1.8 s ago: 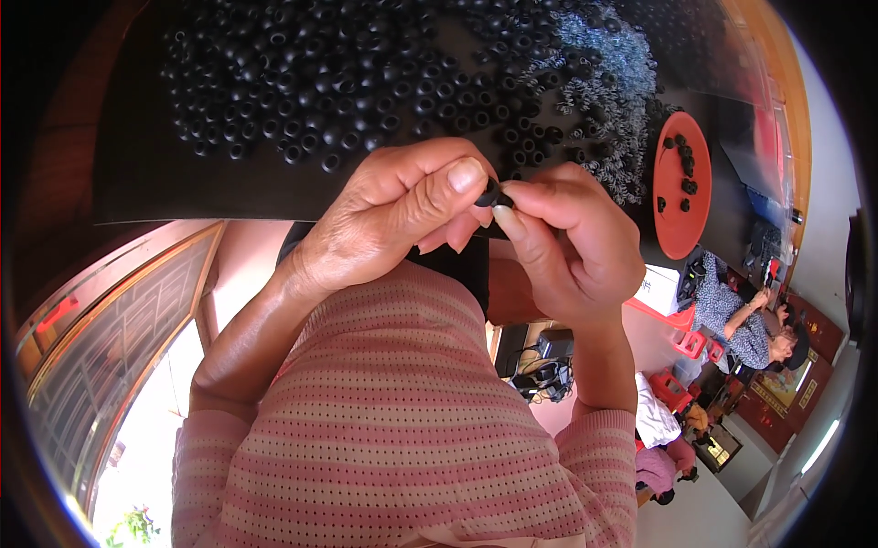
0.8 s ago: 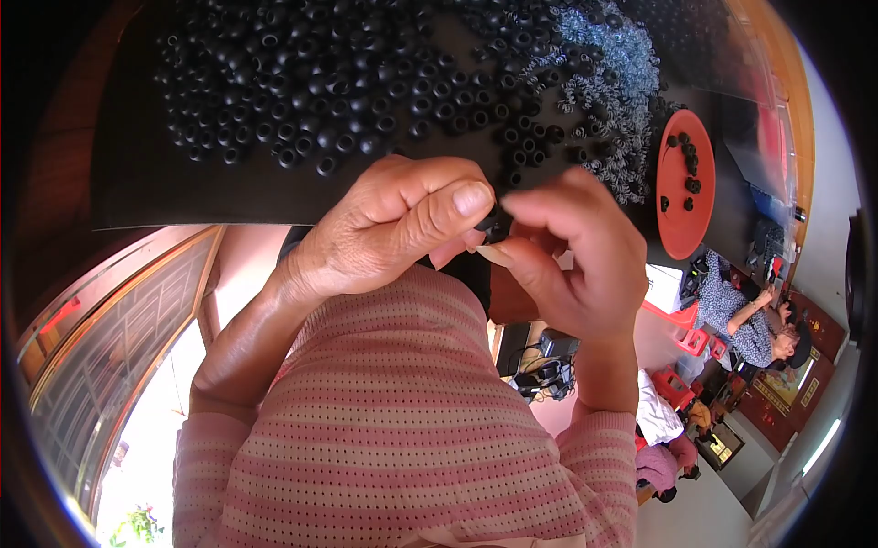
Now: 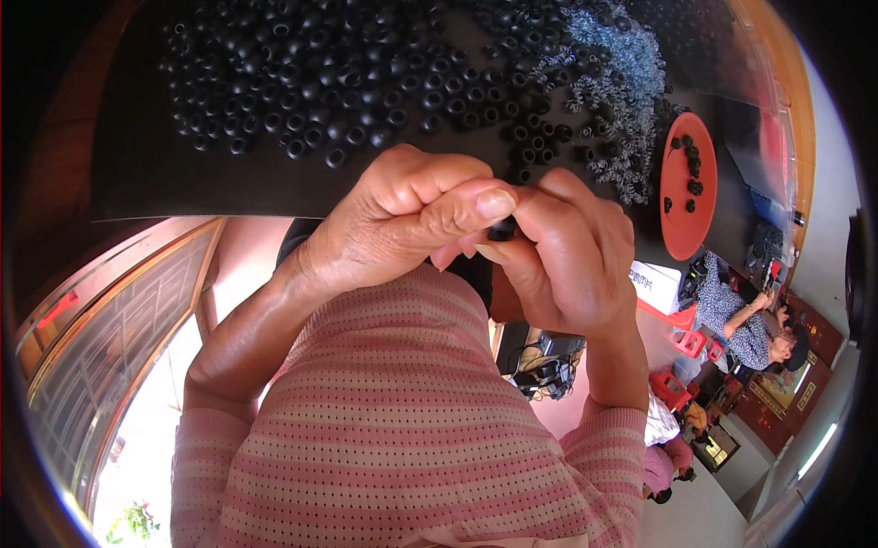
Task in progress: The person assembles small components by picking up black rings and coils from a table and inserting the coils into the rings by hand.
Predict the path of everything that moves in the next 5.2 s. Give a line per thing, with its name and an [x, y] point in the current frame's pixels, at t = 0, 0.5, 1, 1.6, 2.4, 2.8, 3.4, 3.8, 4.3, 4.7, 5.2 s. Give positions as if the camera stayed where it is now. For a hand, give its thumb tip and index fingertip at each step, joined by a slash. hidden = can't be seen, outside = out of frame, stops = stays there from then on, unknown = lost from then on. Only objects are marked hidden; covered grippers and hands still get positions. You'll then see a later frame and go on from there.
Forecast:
black plastic ring: [502, 229] [506, 231] [520, 225] hidden hidden hidden hidden hidden hidden hidden hidden
small black plastic piece: hidden hidden hidden hidden [578, 152] [519, 217] hidden hidden hidden hidden hidden
black plastic ring: hidden hidden hidden hidden hidden hidden hidden [415, 198] [501, 181] [502, 177] [488, 180]
left hand: [509, 199]/[480, 244] [511, 205]/[464, 241] [532, 207]/[493, 250] [511, 219]/[460, 262] [500, 185]/[472, 243] [507, 189]/[511, 186] [401, 74]/[486, 141] [385, 58]/[505, 102] [469, 146]/[518, 177] [490, 175]/[518, 172] [470, 163]/[504, 186]
right hand: [472, 243]/[506, 212] [482, 235]/[512, 182] [502, 232]/[518, 202] [655, 179]/[657, 161] [562, 159]/[585, 139] [491, 210]/[505, 175] [435, 240]/[441, 200] [438, 197]/[433, 178] [500, 191]/[504, 156] [491, 199]/[503, 148] [489, 184]/[493, 155]

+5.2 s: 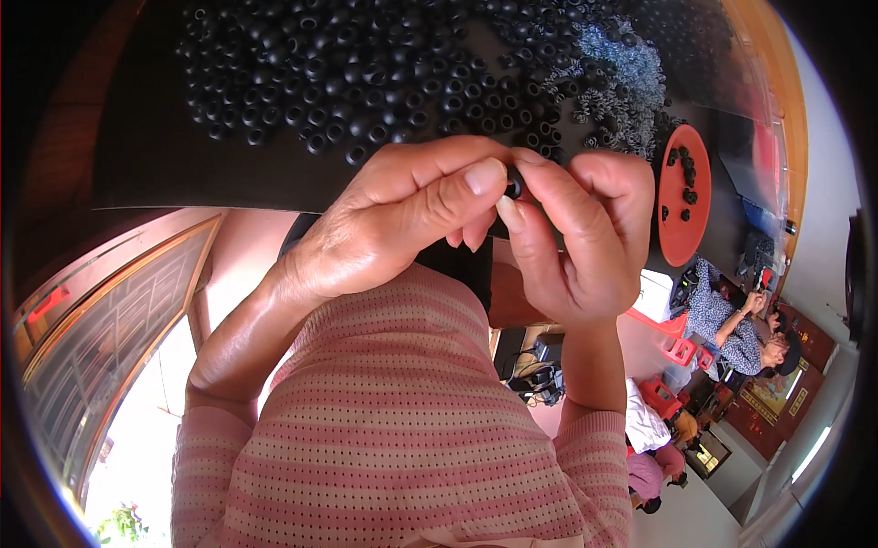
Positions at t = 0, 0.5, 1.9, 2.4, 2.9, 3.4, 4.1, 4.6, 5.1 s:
black plastic ring: [512, 182] [497, 163] hidden hidden hidden hidden hidden [496, 184] [494, 183]
small metal coil: hidden hidden hidden hidden hidden [576, 127] [573, 128] [528, 159] [512, 175]
left hand: [499, 164]/[523, 189] [485, 141]/[511, 158] unknown
right hand: [511, 186]/[520, 159] [514, 188]/[520, 150] [528, 91]/[528, 73] [578, 117]/[581, 107] [598, 135]/[601, 127] [592, 140]/[592, 128] [581, 142]/[586, 136] [534, 172]/[547, 160] [521, 186]/[533, 173]

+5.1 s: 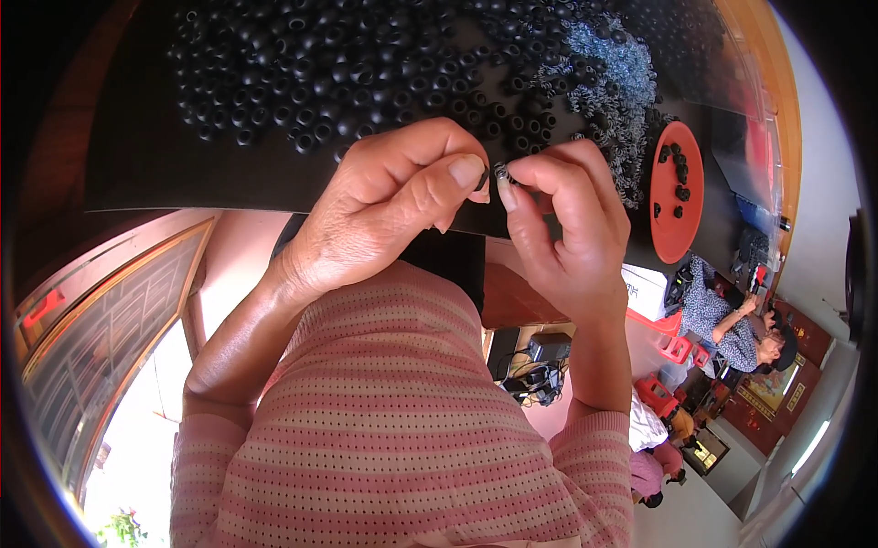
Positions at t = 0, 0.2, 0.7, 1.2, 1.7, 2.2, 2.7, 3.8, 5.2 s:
black plastic ring: [481, 179] [481, 180] [486, 188] [488, 193] [490, 193] [492, 186] hidden [489, 179] [462, 148]
small metal coil: [501, 171] [492, 174] [491, 186] [492, 192] hidden hidden hidden hidden [547, 116]
left hand: [470, 156]/[484, 182] [467, 160]/[484, 183] [471, 166]/[479, 193] [476, 176]/[477, 196] [474, 173]/[477, 197] [478, 168]/[484, 191] [476, 172]/[483, 184] [477, 166]/[481, 182] [439, 109]/[467, 160]
right hand: [510, 183]/[521, 169] [501, 186]/[511, 173] [496, 193]/[510, 181] [495, 193]/[509, 182] [495, 193]/[507, 178] [500, 187]/[508, 174] [497, 180]/[505, 166] [498, 174]/[500, 159] [551, 126]/[554, 113]

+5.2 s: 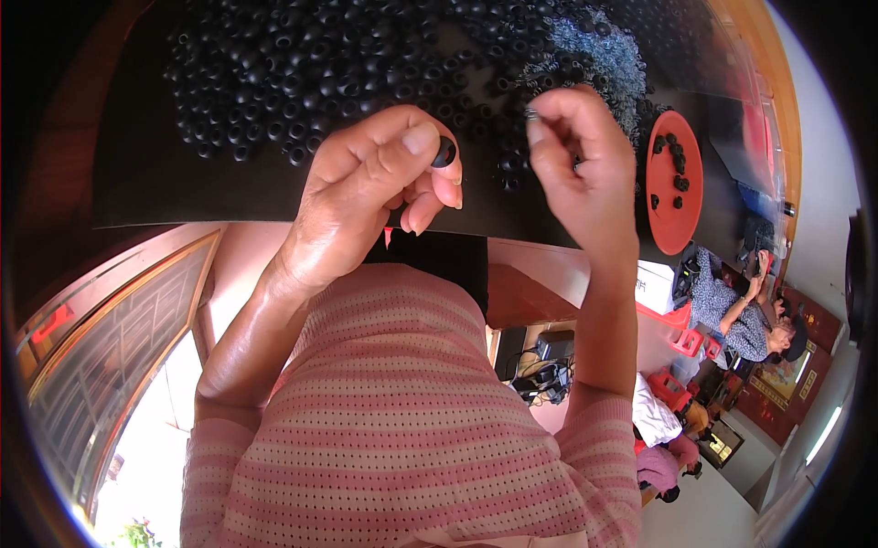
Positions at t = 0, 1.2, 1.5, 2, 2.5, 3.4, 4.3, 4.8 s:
black plastic ring: [443, 152] [459, 169] [462, 154] [462, 162] [457, 149] [462, 177] stops
left hand: [417, 116]/[451, 163] [446, 151]/[463, 175] [442, 137]/[468, 157] [449, 148]/[469, 157] [437, 133]/[465, 144] [455, 167]/[467, 182] [462, 174]/[470, 186] [454, 165]/[465, 191]
right hand: [537, 124]/[537, 110] [566, 123]/[575, 111] [519, 172]/[541, 146] [503, 154]/[518, 125] [516, 145]/[519, 125] [564, 122]/[553, 96] [540, 96]/[546, 88] [545, 103]/[552, 96]

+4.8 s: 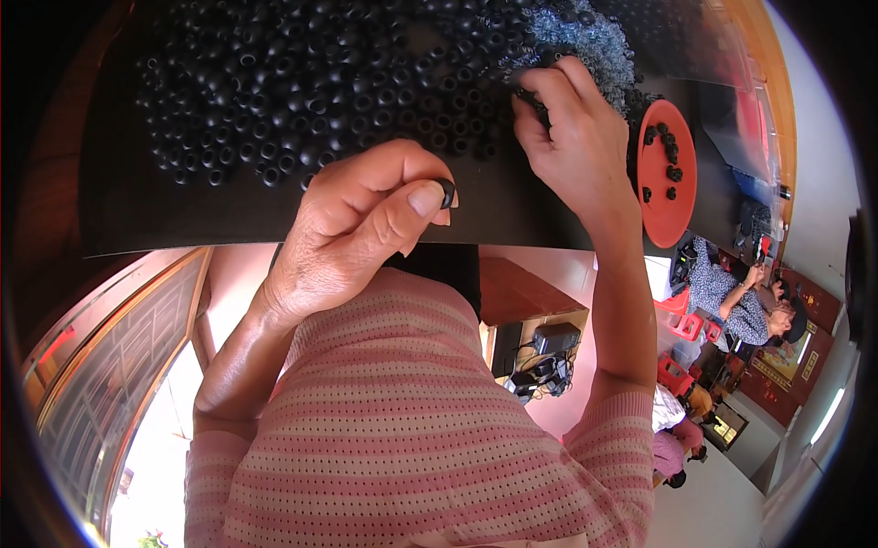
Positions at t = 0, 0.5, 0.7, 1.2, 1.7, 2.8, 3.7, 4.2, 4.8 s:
black plastic ring: [444, 193] [435, 182] [436, 175] [431, 172] [434, 173] [428, 177] [425, 167] [430, 169] [433, 171]
small metal coil: hidden [514, 129] [470, 169] [446, 166] hidden hidden hidden hidden hidden
left hand: [427, 178]/[444, 202] [411, 163]/[440, 190] [410, 157]/[440, 174] [408, 157]/[440, 170] [406, 163]/[441, 155] [409, 166]/[437, 178] [405, 150]/[432, 172] [409, 155]/[436, 173] [412, 156]/[438, 177]
right hand: [528, 100]/[535, 93] [507, 140]/[521, 131] [470, 178]/[481, 162] [454, 178]/[455, 152] [456, 184]/[447, 153] [449, 199]/[442, 160] [434, 182]/[434, 149] [446, 185]/[444, 149] [449, 185]/[446, 152]

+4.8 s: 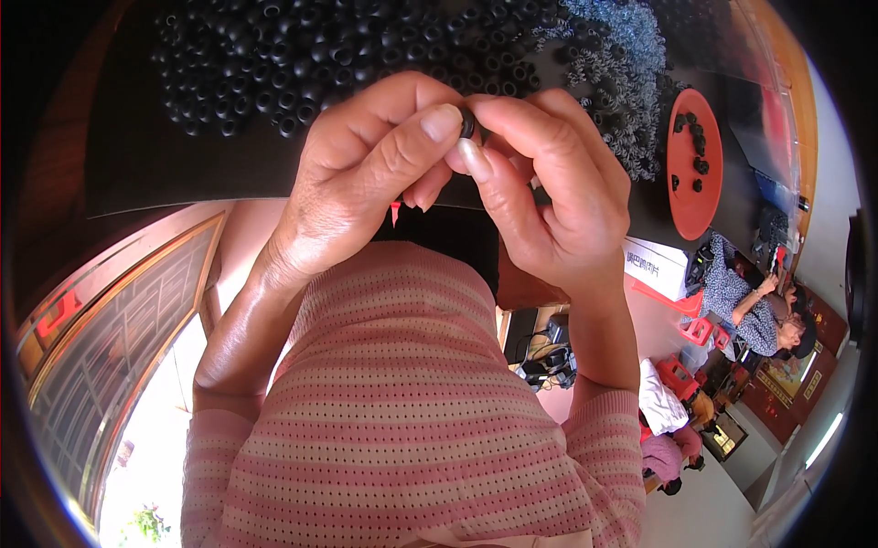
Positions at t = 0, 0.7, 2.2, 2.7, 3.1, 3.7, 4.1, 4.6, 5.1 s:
black plastic ring: [465, 122] [471, 123] [466, 117] [477, 140] [476, 140] [476, 139] [475, 138] [477, 137] [482, 139]
left hand: [444, 102]/[469, 131] [451, 111]/[473, 133] [441, 97]/[476, 112] [462, 123]/[482, 145] [462, 124]/[482, 148] [464, 128]/[485, 140] [462, 125]/[482, 138] [463, 118]/[482, 142] [462, 121]/[485, 151]
right hand: [481, 141]/[481, 102] [482, 144]/[485, 106] [490, 134]/[482, 93] [528, 78]/[525, 43] [568, 80]/[570, 65] [602, 105]/[603, 92] [566, 101]/[566, 83] [548, 60]/[545, 43] [550, 49]/[544, 34]

